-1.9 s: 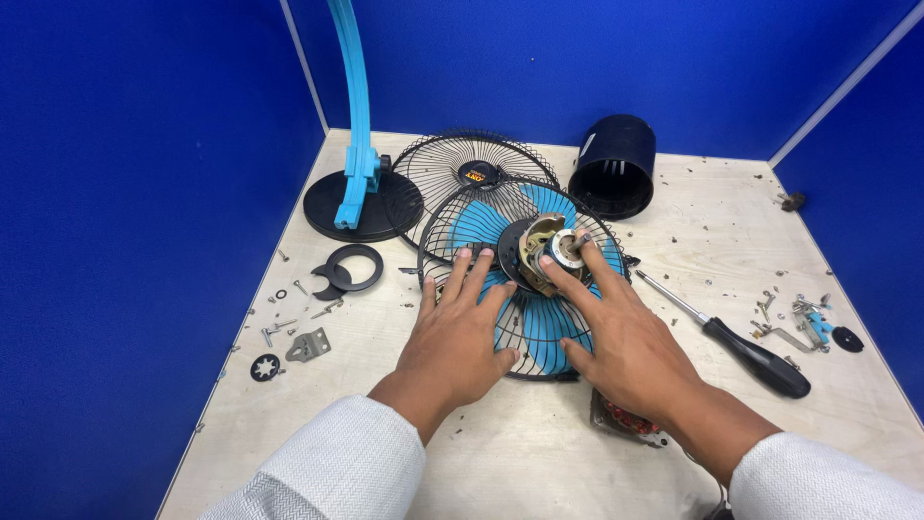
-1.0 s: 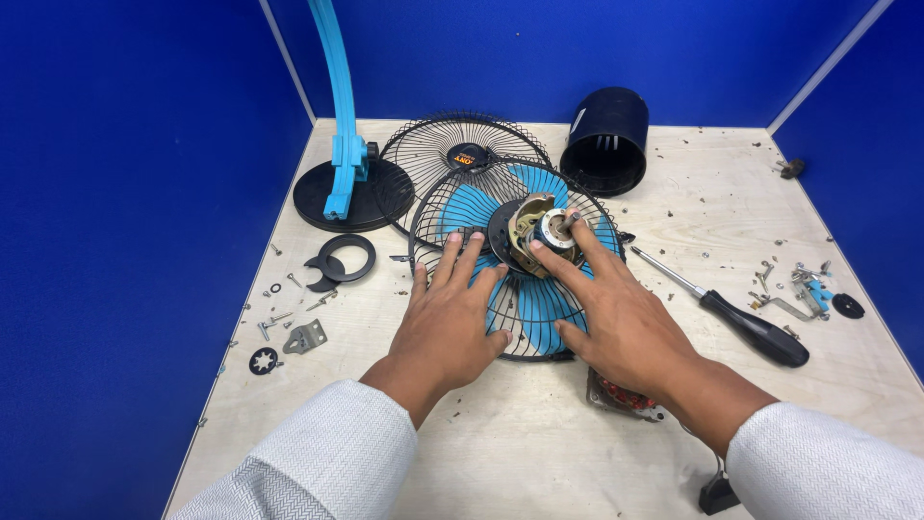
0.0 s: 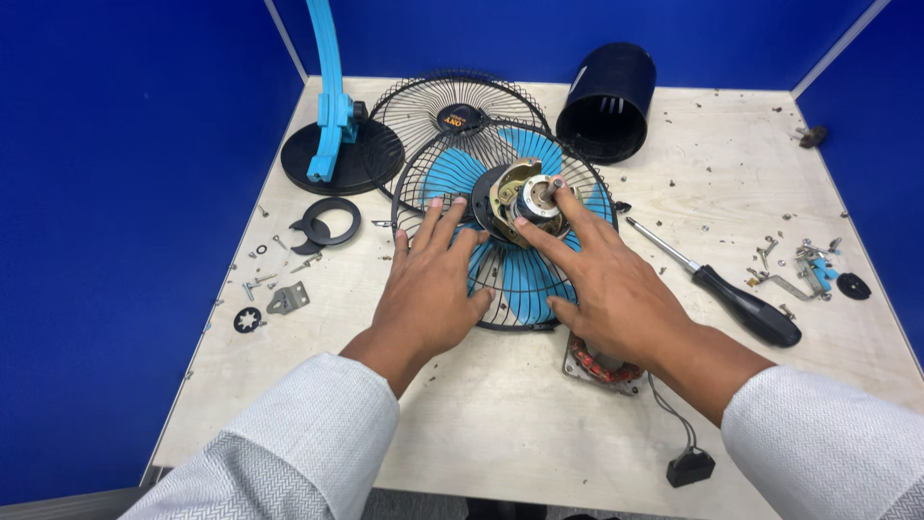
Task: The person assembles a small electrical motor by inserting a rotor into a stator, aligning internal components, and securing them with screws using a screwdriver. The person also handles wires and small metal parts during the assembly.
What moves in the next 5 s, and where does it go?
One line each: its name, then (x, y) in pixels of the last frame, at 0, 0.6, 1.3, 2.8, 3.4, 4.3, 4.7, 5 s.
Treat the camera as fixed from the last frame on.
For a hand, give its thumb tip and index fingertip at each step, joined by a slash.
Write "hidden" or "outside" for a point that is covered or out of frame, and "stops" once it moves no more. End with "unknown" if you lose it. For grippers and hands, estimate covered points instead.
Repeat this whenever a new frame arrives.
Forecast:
black wire fan guard with blue blades and rotor housing: (504, 220) (508, 223) (517, 237) (504, 226) (522, 235) (508, 222) stops
stator with red coils and attached wires: (605, 357) (605, 357) (634, 369) (587, 226) (580, 198) (553, 193) (565, 195) (566, 194)
left hand: (489, 297)/(484, 238) (446, 251)/(412, 212) (437, 274)/(429, 285) (570, 230)/(549, 210) (513, 176)/(513, 217) (503, 204)/(509, 187) (505, 233)/(518, 225) (522, 228)/(525, 222)
right hand: (551, 311)/(510, 220) (605, 285)/(593, 222) (631, 351)/(635, 338) (607, 221)/(577, 216) (604, 195)/(582, 201) (565, 170)/(553, 146) (606, 201)/(591, 169) (607, 201)/(596, 174)

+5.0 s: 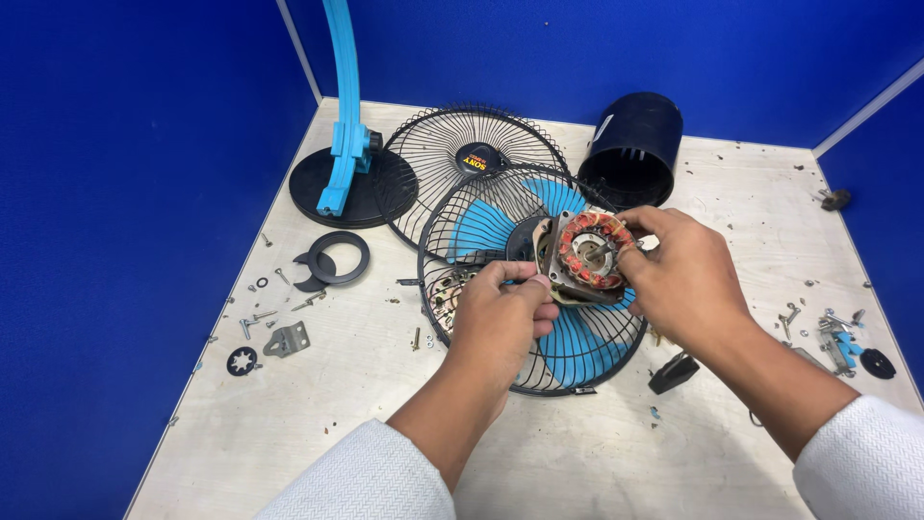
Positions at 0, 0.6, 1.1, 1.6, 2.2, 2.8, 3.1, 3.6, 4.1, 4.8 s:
black wire fan guard with blue blades and rotor housing: (531, 272) (532, 274) (536, 278) (539, 273) (537, 283) (553, 190) (544, 205) (545, 223) (530, 287) (540, 229)
stator with red coils and attached wires: (592, 254) (595, 259) (597, 264) (606, 266) (624, 288) (680, 267) (657, 277) (653, 292) (626, 301) (684, 296)
left hand: (541, 281)/(542, 273) (543, 282)/(542, 274) (528, 285)/(546, 272) (565, 277)/(552, 272) (579, 284)/(567, 286) (654, 282)/(589, 198) (599, 261)/(585, 233) (590, 276)/(586, 251) (555, 289)/(560, 280) (635, 291)/(613, 266)
right hand: (629, 259)/(617, 230) (632, 260)/(624, 231) (617, 264)/(625, 254) (636, 264)/(624, 256) (651, 289)/(646, 266) (682, 274)/(693, 218) (670, 283)/(669, 234) (680, 300)/(675, 255) (657, 302)/(644, 273) (685, 297)/(670, 262)

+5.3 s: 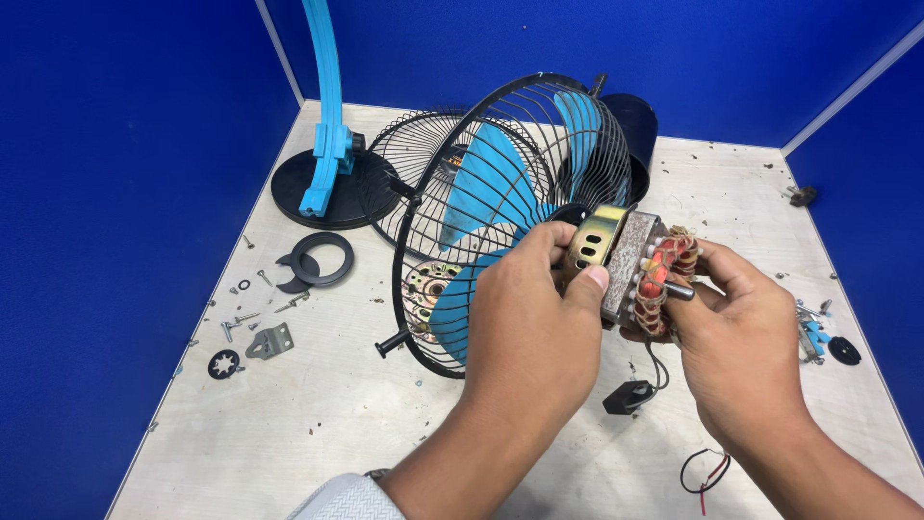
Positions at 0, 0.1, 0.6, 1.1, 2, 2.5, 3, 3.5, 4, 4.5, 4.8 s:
black wire fan guard with blue blades and rotor housing: (517, 217) (514, 218) (514, 216) (551, 175) (641, 127) (635, 146) (604, 184) (583, 210) (597, 196) (584, 216) (572, 236)
stator with red coils and attached wires: (653, 277) (652, 274) (645, 263) (646, 257) (646, 228) (629, 226) (631, 227) (631, 227) (636, 224) (629, 228) (609, 227)
left hand: (597, 275)/(581, 250) (596, 269)/(580, 244) (669, 297)/(573, 245) (644, 279)/(574, 212) (631, 239)/(585, 161) (616, 206)/(596, 174) (625, 211)/(619, 187) (632, 198)/(614, 179) (637, 201)/(586, 143) (618, 194)/(570, 155) (588, 171)/(576, 159)
right hand: (657, 278)/(649, 246) (656, 280)/(646, 248) (658, 287)/(653, 238) (685, 271)/(675, 212) (699, 238)/(670, 175) (704, 223)/(753, 159) (689, 212)/(703, 171) (693, 205)/(698, 178) (705, 203)/(709, 172) (702, 208)/(684, 167) (723, 190)/(674, 177)

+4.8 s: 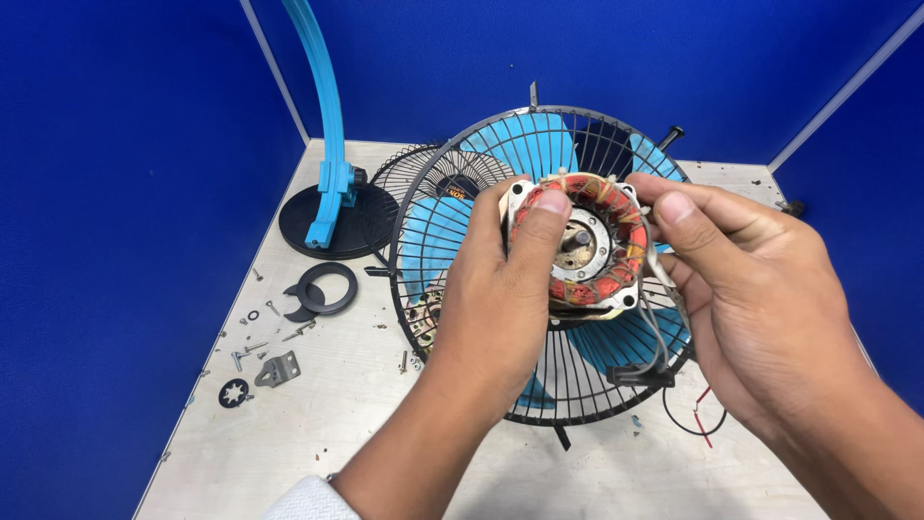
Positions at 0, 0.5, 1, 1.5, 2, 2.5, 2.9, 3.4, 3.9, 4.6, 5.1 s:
black wire fan guard with blue blades and rotor housing: (546, 256) (540, 274) (525, 274) (528, 275) (524, 273) (523, 282) (515, 257) (548, 246) (575, 179) (548, 174) (607, 197)
stator with red coils and attached wires: (577, 246) (576, 262) (581, 268) (588, 265) (580, 264) (575, 271) (566, 265) (575, 247) (553, 211) (540, 209) (423, 178)
left hand: (547, 197)/(546, 187) (556, 210)/(548, 192) (560, 213)/(543, 186) (568, 214)/(547, 187) (564, 216)/(518, 176) (565, 222)/(536, 210) (560, 216)/(526, 193) (559, 220)/(550, 210) (530, 185)/(532, 175) (535, 181)/(540, 172) (356, 145)/(473, 147)
right hand: (674, 208)/(635, 199) (640, 226)/(616, 204) (628, 245)/(602, 213) (646, 235)/(621, 209) (640, 233)/(615, 211) (635, 241)/(610, 221) (631, 234)/(601, 204) (615, 235)/(610, 191) (578, 237)/(596, 153) (677, 265)/(667, 224) (810, 257)/(780, 250)

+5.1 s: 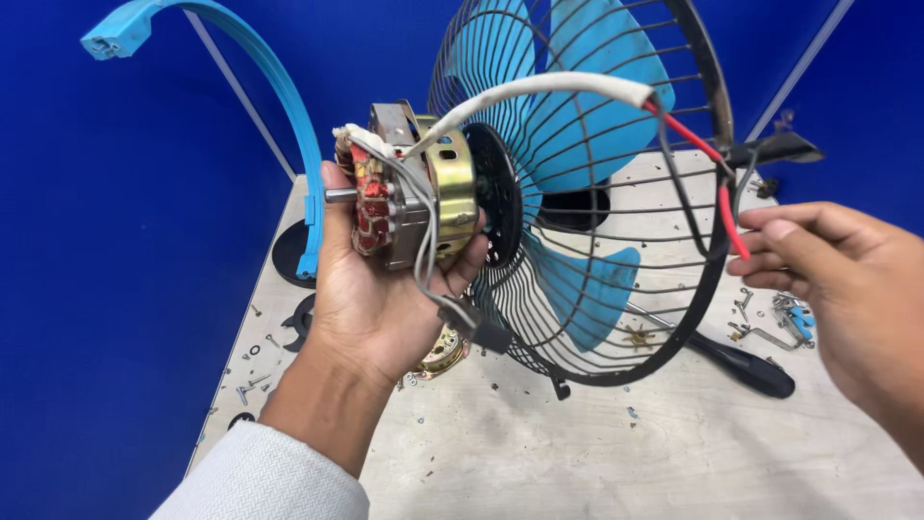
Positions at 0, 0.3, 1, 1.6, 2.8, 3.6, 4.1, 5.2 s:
black wire fan guard with blue blades and rotor housing: (563, 188) (558, 205) (481, 153) (517, 187) (510, 148) (515, 67) (550, 68) (521, 57)
stator with red coils and attached wires: (387, 191) (403, 208) (455, 198) (426, 210) (479, 193) (554, 193) (572, 205) (577, 187)
black-handled screwdriver: (702, 344) (702, 344) (685, 344) (649, 332) stops
long silver bolt: hidden hidden hidden hidden hidden (708, 158) (689, 111) (754, 137)
left hand: (318, 168)/(431, 157) (344, 178)/(445, 175) (396, 175)/(448, 156) (340, 164)/(433, 164) (441, 138)/(487, 147) (605, 184)/(517, 95) (618, 199)/(543, 103) (626, 207)/(538, 90)
right hand: (780, 224)/(752, 221) (678, 258)/(657, 250) (735, 401)/(742, 373) (752, 306)/(745, 289) unknown

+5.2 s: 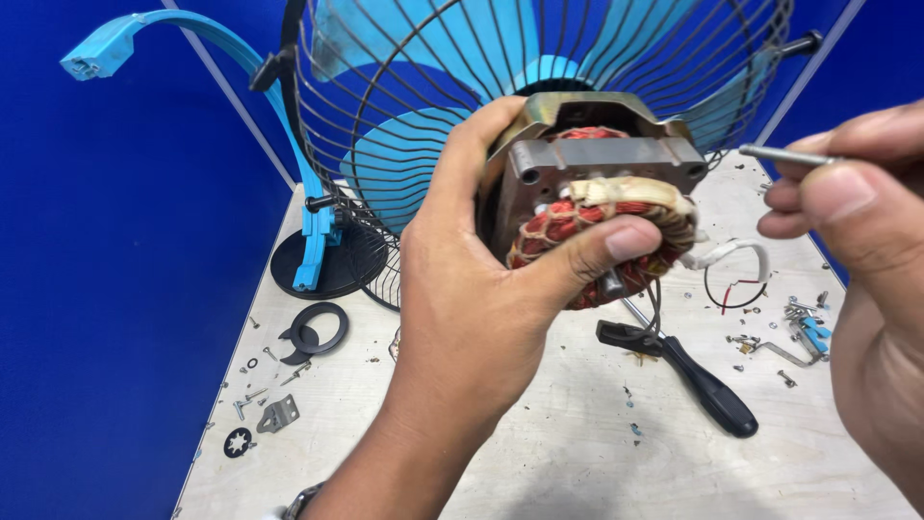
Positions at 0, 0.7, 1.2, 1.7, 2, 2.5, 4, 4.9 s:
black wire fan guard with blue blades and rotor housing: (541, 79) (528, 87) (531, 79) (539, 88) (564, 86) (572, 89) (517, 67) (539, 80)
stator with red coils and attached wires: (603, 214) (602, 226) (598, 218) (600, 225) (616, 235) (625, 243) (599, 245) (602, 261)
long silver bolt: (787, 155) (703, 198) (716, 200) (768, 145) (741, 133) (711, 156) (703, 174) hidden
left hand: (660, 237)/(557, 112) (657, 238)/(566, 132) (653, 235)/(554, 117) (647, 243)/(564, 129) (685, 256)/(570, 125) (706, 276)/(576, 125) (662, 307)/(532, 123) (659, 312)/(544, 150)
right hand: (825, 172)/(825, 156) (721, 224)/(756, 193) (758, 217)/(778, 195) (803, 126)/(787, 124) (788, 117)/(799, 97) (745, 124)/(733, 130) (698, 240)/(693, 140) (717, 149)/(688, 177)

